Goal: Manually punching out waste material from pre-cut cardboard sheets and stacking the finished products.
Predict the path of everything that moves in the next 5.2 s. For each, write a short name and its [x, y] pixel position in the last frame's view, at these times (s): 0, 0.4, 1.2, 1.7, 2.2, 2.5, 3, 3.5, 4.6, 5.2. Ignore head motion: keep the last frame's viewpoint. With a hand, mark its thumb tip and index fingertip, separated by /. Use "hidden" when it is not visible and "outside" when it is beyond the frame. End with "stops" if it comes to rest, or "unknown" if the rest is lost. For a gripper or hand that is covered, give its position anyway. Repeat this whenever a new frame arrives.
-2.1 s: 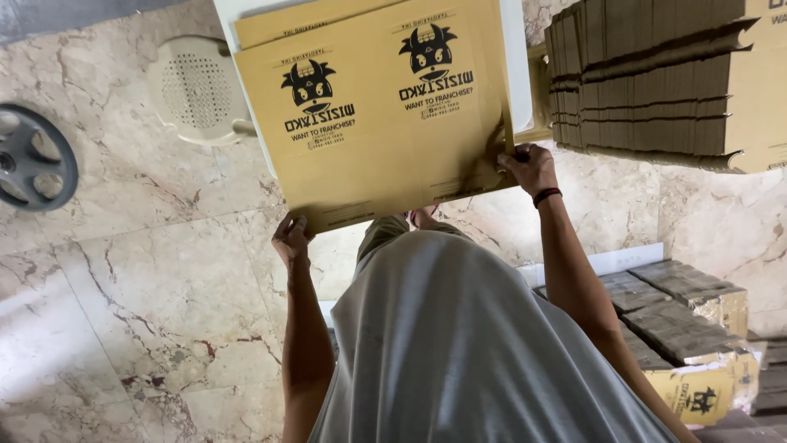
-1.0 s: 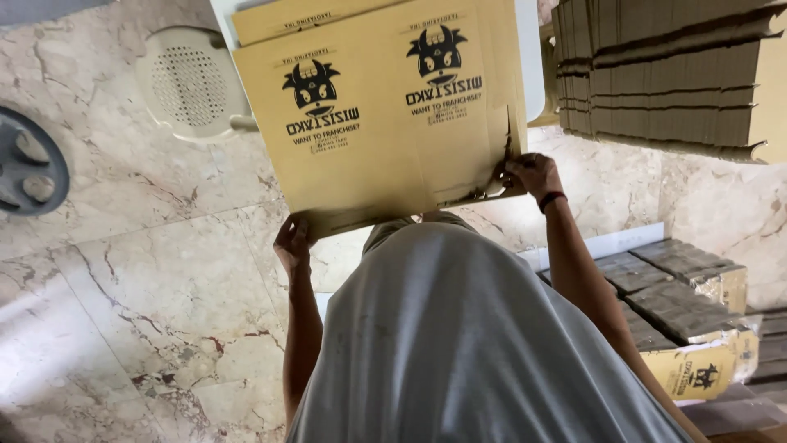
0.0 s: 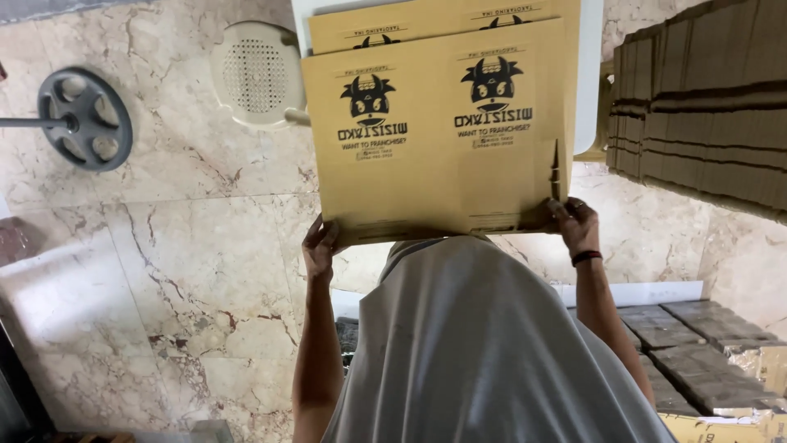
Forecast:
printed die-cut cardboard sheets: [437, 135] [444, 107] [436, 100] [438, 101] [445, 96] [443, 100] [451, 93] [443, 97] [496, 144] [535, 153]
stack of printed cardboard sheets: [430, 21] [430, 21] [430, 21] [430, 21] [430, 21] [430, 21] hidden hidden [500, 146] [535, 151]
left hand: [336, 222]/[325, 212] [347, 203]/[334, 190] [348, 195]/[342, 187] [355, 191]/[350, 188] [361, 191]/[355, 190] [358, 190]/[354, 191] [355, 191]/[351, 191] [354, 182]/[351, 181] [487, 264]/[479, 266] [438, 206]/[441, 197]
right hand: [546, 201]/[553, 200] [566, 167]/[580, 163] [562, 163]/[574, 162] [553, 166]/[570, 166] [554, 158]/[565, 158] [518, 186]/[531, 198] [546, 177]/[556, 186] [564, 162]/[581, 159] [519, 227]/[519, 222] [630, 195]/[600, 195]

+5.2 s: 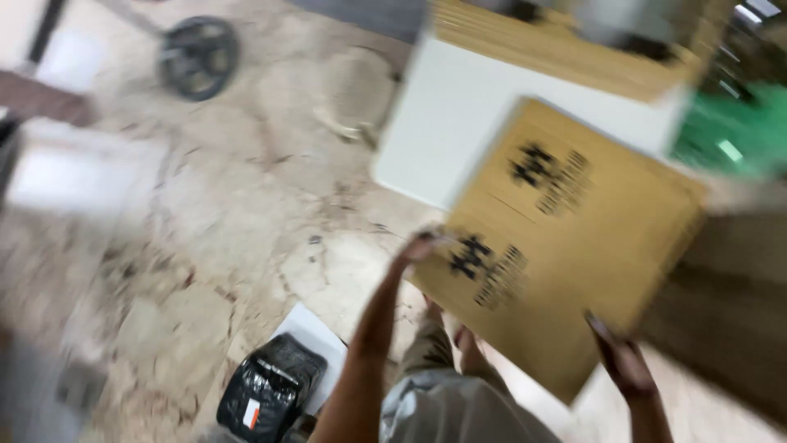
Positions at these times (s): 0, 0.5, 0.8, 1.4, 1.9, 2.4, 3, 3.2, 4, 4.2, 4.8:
printed die-cut cardboard sheets: [553, 240] [477, 212] [490, 186] [502, 163] [501, 165] [493, 167] [495, 156] [495, 150] [497, 149] [496, 145] [505, 149]
stack of printed cardboard sheets: [553, 240] [480, 211] [492, 187] [502, 162] [501, 164] hidden hidden hidden hidden hidden hidden
left hand: [448, 238]/[455, 232] [420, 285]/[423, 283] [517, 310]/[533, 309] [396, 230]/[372, 216] [384, 186]/[381, 175] [382, 192]/[375, 179] [391, 186]/[389, 181] [385, 178]/[384, 176] [389, 182]/[382, 176] [389, 181]/[382, 178] [380, 171]/[376, 167]
right hand: [619, 326]/[592, 312] [525, 228]/[510, 229] [597, 128]/[614, 109] [593, 259]/[602, 261] [572, 275]/[581, 281] [574, 277]/[579, 282] [577, 273]/[583, 284] [578, 258]/[585, 284] [583, 258]/[583, 284] [577, 261]/[580, 277] [587, 247]/[586, 246]

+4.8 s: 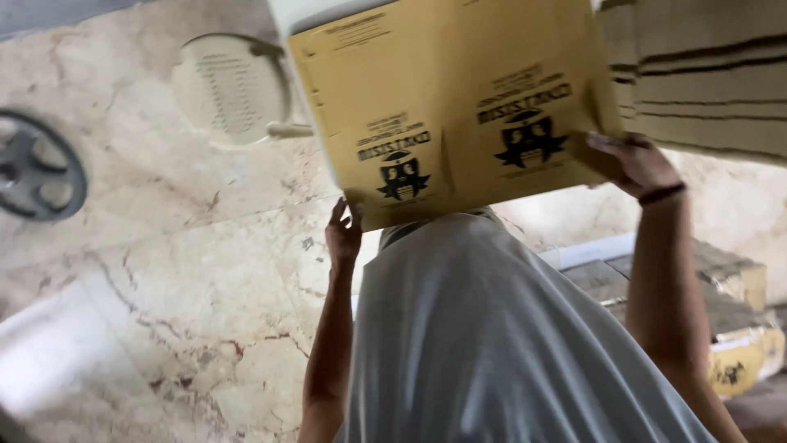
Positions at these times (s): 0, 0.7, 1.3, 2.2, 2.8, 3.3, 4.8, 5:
printed die-cut cardboard sheets: [455, 98] [459, 98] [461, 122] [445, 110] [447, 137] [436, 136] [437, 97] [439, 104]
left hand: [358, 205]/[345, 197] [330, 179]/[332, 170] [404, 202]/[393, 176] [355, 212]/[328, 197] [348, 213]/[337, 204] [347, 225]/[334, 215] [317, 45]/[303, 12] [316, 45]/[309, 27]
right hand: [592, 143]/[586, 138] [640, 90]/[632, 88] [596, 139]/[598, 134] [547, 159]/[571, 147] [545, 201]/[556, 197] [562, 191]/[579, 174] [562, 147]/[574, 141] [556, 155]/[563, 154]

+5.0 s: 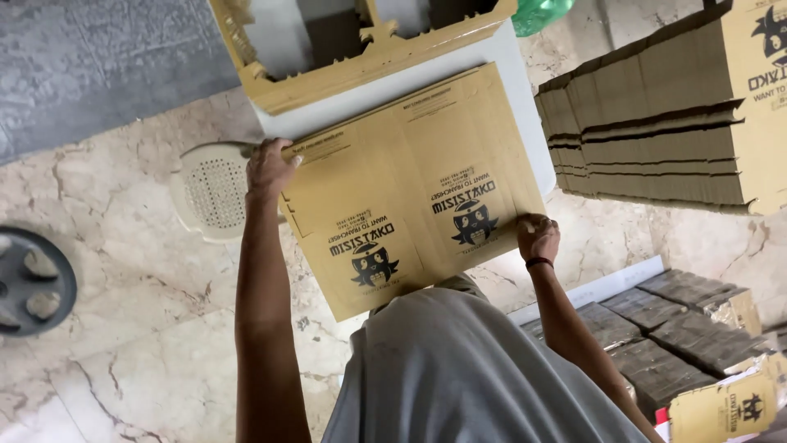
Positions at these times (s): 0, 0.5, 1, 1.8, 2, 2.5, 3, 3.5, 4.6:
printed die-cut cardboard sheets: [412, 191] [410, 189] [411, 186] [411, 207] [419, 206] [407, 209] [407, 204] [418, 204] [436, 191]
left hand: [299, 156]/[292, 142] [296, 158]/[290, 142] [398, 125]/[395, 100] [408, 138]/[409, 115] [333, 146]/[315, 134] [295, 175]/[282, 161] [308, 256]/[290, 243] [355, 280]/[330, 267] [508, 257]/[517, 202]
right hand: [523, 222]/[530, 220] [528, 221]/[535, 221] [524, 234]/[531, 234] [522, 244]/[529, 243] [523, 243]/[530, 241] [510, 254]/[516, 247] [496, 262]/[496, 261] [512, 256]/[517, 258] [526, 244]/[521, 254]

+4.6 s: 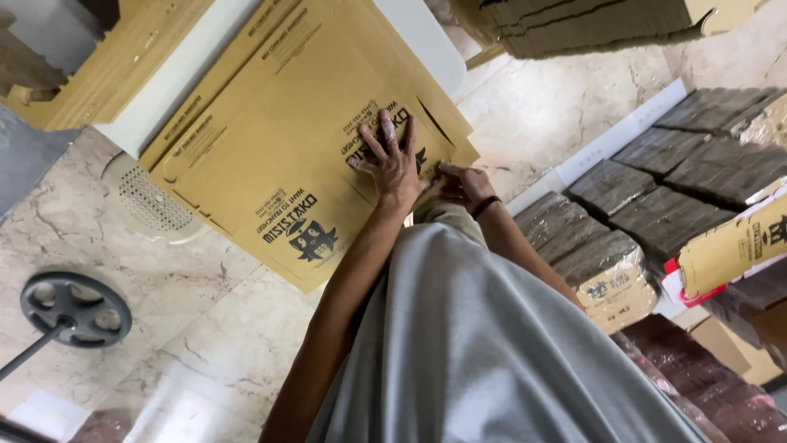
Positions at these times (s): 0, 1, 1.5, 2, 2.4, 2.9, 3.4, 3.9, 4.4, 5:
printed die-cut cardboard sheets: [314, 141] [312, 137] [308, 133] [310, 135] [302, 136] [299, 128] [295, 126] [291, 140] [289, 153] [288, 136]
left hand: [424, 184]/[409, 118] [409, 117]/[391, 79] [404, 121]/[381, 57] [392, 68]/[340, 36] [398, 70]/[316, 36] [405, 85]/[333, 39] [379, 99]/[335, 37] [389, 83]/[336, 48] [365, 96]/[380, 64] [343, 33]/outside
right hand: [439, 162]/[444, 171] [417, 109]/[433, 133] [404, 73]/[404, 102] [407, 80]/[412, 105] [401, 90]/[415, 109] [410, 68]/[412, 98] [404, 57]/[408, 86] [392, 69]/[411, 87] [357, 53]/[371, 71] outside/[357, 16]

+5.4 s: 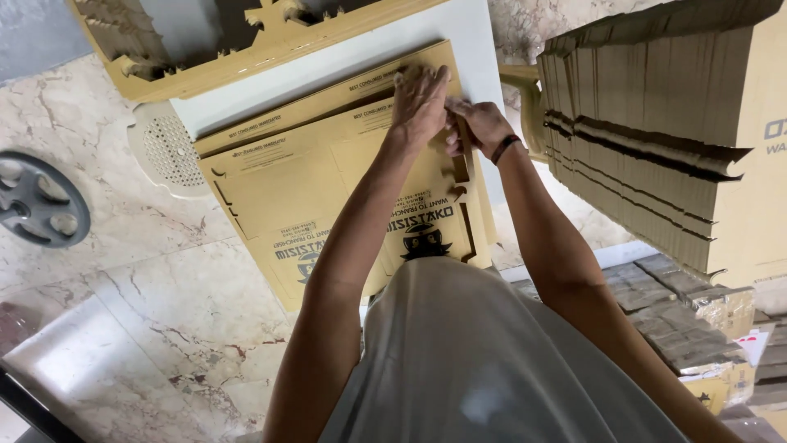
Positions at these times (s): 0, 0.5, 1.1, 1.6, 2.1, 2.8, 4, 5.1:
printed die-cut cardboard sheets: [347, 191] [346, 198] [343, 196] [348, 190] [350, 198] [353, 199] [368, 237] [333, 228]
left hand: [435, 106]/[443, 73] [432, 106]/[433, 102] [429, 110]/[440, 102] [469, 106]/[433, 89] [376, 140]/[364, 97] [285, 294]/[289, 290] [331, 275]/[336, 241] [312, 255]/[362, 229]
right hand: [447, 99]/[446, 121] [445, 103]/[443, 121] [441, 100]/[438, 121] [445, 102]/[439, 120] [441, 88]/[438, 95] [505, 104]/[517, 104] [337, 300]/[342, 301] [354, 288]/[347, 292]

